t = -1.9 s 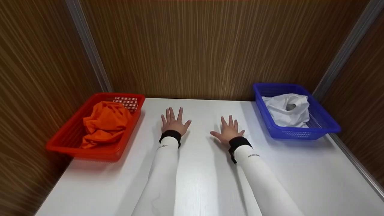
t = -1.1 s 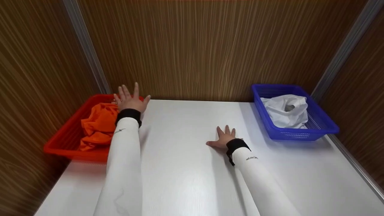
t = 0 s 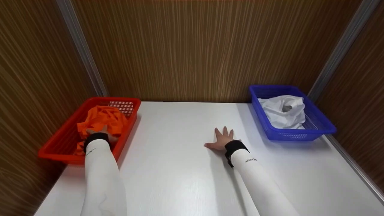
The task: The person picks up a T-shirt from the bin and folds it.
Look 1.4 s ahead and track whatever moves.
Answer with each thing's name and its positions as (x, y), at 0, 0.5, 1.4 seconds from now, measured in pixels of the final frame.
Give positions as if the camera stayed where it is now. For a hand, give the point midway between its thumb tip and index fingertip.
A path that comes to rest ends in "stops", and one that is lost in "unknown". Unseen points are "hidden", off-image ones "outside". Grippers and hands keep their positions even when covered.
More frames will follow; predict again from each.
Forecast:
orange T-shirt: (103, 122) (105, 107) (110, 78)

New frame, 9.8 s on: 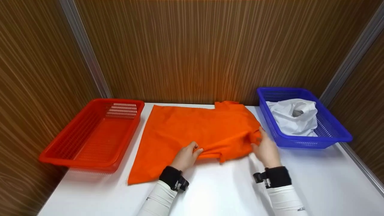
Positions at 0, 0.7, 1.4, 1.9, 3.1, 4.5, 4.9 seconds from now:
orange T-shirt: (199, 133) (198, 134) (204, 140) (208, 153) (207, 141) stops
left hand: (205, 150) (202, 155) (158, 165) (145, 181) (152, 137) (145, 149) (160, 150)
right hand: (255, 137) (233, 150) (262, 176) (275, 207) (265, 127) unknown

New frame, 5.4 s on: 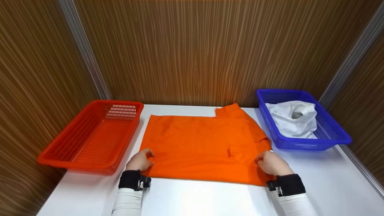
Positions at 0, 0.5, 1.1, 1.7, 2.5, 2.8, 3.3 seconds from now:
left hand: (157, 158) (155, 164) (157, 143) (151, 128) (150, 128) unknown
right hand: (259, 161) (262, 166) (259, 140) (256, 125) (259, 135) unknown

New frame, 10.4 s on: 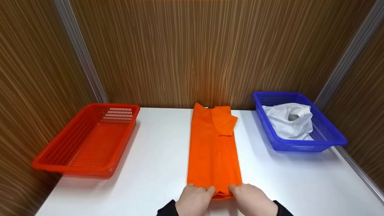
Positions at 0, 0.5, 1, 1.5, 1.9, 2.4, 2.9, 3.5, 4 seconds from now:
orange T-shirt: (214, 153) (214, 158) (215, 163) (217, 155) (215, 153) stops
left hand: (216, 201) outside (220, 202) (208, 133) (199, 148) (194, 144) (192, 144) (190, 143) (192, 152)
right hand: (238, 196) (232, 213) (243, 203) (237, 153) (230, 151) (235, 149) (240, 153) (241, 153) (242, 159)

